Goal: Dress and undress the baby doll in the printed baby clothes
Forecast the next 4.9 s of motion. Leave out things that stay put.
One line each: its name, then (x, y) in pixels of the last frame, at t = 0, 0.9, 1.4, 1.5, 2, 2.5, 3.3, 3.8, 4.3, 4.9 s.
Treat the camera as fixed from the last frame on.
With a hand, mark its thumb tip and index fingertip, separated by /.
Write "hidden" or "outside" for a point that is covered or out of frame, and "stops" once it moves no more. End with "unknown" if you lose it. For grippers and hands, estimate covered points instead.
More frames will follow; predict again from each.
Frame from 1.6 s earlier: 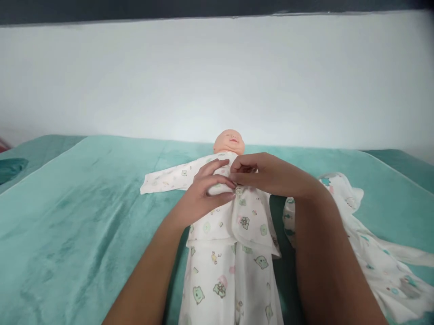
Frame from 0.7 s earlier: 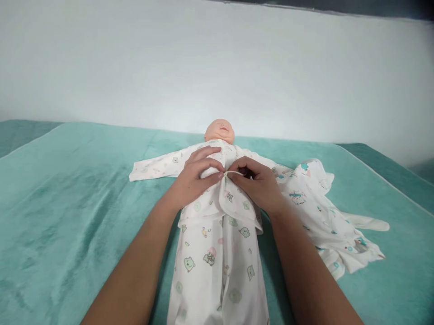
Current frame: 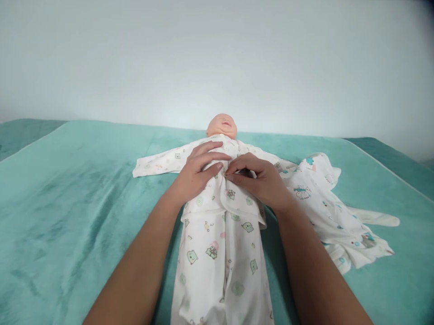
baby shirt with green animal print: (224, 187) (224, 180) (228, 177) (227, 177) (241, 181) (237, 183) (241, 179) (264, 178) (266, 178) (264, 189)
left hand: (220, 165)/(229, 164) (203, 161)/(211, 167) (221, 162)/(216, 166) (218, 161)/(210, 167) (169, 153)/(171, 144) (179, 157)/(189, 147) (189, 152)/(195, 145) (205, 152)/(210, 147) (191, 152)/(194, 144) (174, 152)/(176, 145)

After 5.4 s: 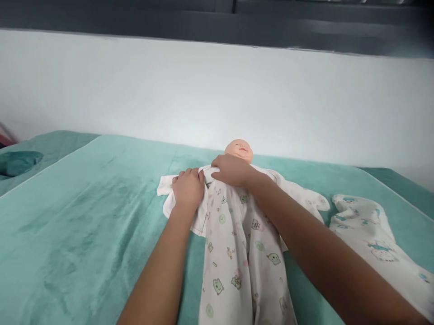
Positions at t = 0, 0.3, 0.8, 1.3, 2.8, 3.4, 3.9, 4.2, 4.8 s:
baby doll: (236, 187) (236, 188) (261, 181) (242, 188) (222, 179) (221, 180) (228, 184) stops
baby shirt with green animal print: (197, 209) (193, 212) (201, 211) (195, 212) (301, 210) outside stops
baby pants with green animal print: (243, 253) (243, 253) (243, 253) (243, 253) (243, 253) (237, 249) (236, 249) (240, 268) (242, 282)
left hand: (201, 172)/(200, 177) (199, 173)/(198, 180) (189, 176)/(192, 181) (195, 178)/(196, 168) (257, 161)/(257, 160) (240, 170)/(235, 164) (226, 179)/(218, 180) (231, 180)/(216, 197) (223, 243)/(209, 226)
right hand: (217, 177)/(214, 177) (208, 186)/(208, 186) (228, 170)/(227, 165) (210, 175)/(208, 172) (297, 184)/(293, 176) (269, 181)/(266, 172) (247, 190)/(248, 183) (254, 191)/(261, 196) (261, 237)/(258, 224)

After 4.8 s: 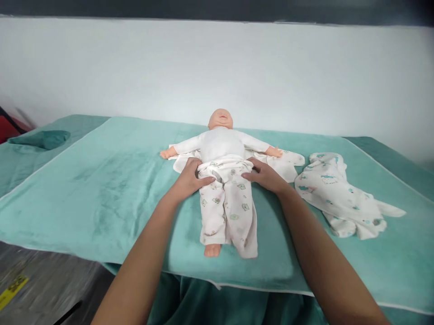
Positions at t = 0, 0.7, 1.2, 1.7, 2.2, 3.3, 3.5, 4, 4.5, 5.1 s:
baby pants with green animal print: (228, 200) (227, 214) (227, 221) (231, 217) (233, 213) (219, 319) outside hidden hidden hidden
left hand: (215, 177)/(205, 170) (211, 205)/(205, 197) (208, 234)/(210, 199) (229, 265)/(218, 201) (227, 246)/(221, 201) outside unknown
right hand: (242, 174)/(242, 170) (240, 192)/(247, 195) (241, 252)/(249, 201) (233, 264)/(250, 198) (235, 252)/(253, 200) outside/(273, 312) outside unknown

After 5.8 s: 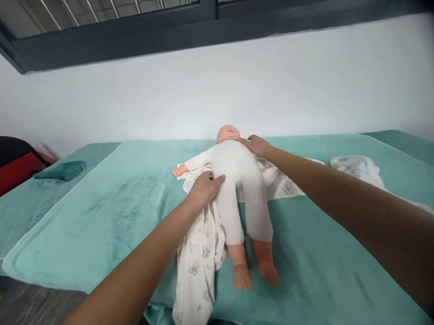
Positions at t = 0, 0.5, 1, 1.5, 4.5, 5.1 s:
baby doll: (235, 167) (202, 152) (163, 164) stops
baby shirt with green animal print: (278, 181) (278, 181) (278, 181) (263, 192) hidden hidden
baby pants with green animal print: (200, 246) (200, 246) (200, 246) (205, 278) hidden hidden
baby shirt with teal print: (359, 172) (359, 172) (359, 172) (359, 172) (359, 172) (377, 202)
left hand: (227, 176)/(221, 179) (189, 146)/(197, 154) (141, 180)/(138, 167) (216, 207)/(230, 189) unknown
right hand: (238, 138)/(246, 139) (197, 125)/(204, 132) (192, 144)/(202, 149) (235, 237)/(232, 230) outside (394, 209)/(399, 212)

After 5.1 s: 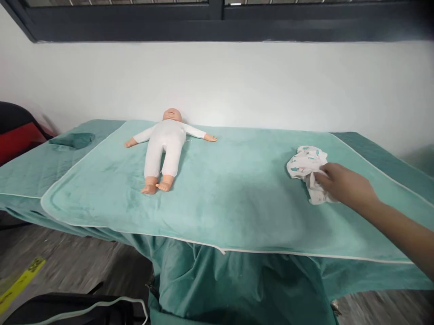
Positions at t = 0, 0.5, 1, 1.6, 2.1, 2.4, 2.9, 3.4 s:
baby shirt with teal print: (311, 171) (258, 180) (240, 220) (267, 197) (279, 188) (344, 178) (343, 161) (342, 137)
baby pants with teal print: hidden hidden hidden hidden (233, 184) (255, 192) (281, 206) (295, 218)
right hand: (317, 174)/(321, 177) (282, 171)/(282, 177) (261, 226)/(257, 215) (289, 180)/(283, 189) (306, 171)/(286, 171) (375, 153)/(338, 153) unknown

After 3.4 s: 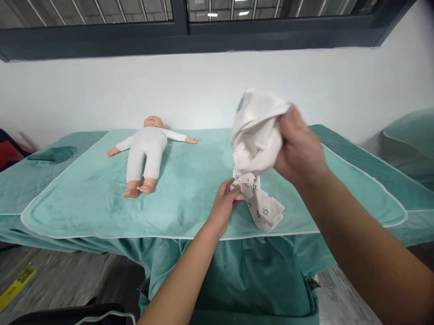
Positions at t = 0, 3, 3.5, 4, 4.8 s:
baby shirt with teal print: (258, 131) (214, 182) (209, 182) (219, 176) (215, 186)
baby pants with teal print: (261, 204) (318, 184) stops
right hand: (265, 119)/(252, 119) (216, 212)/(211, 199) (209, 176)/(197, 178) (266, 145)/(257, 140) (229, 171)/(224, 165)

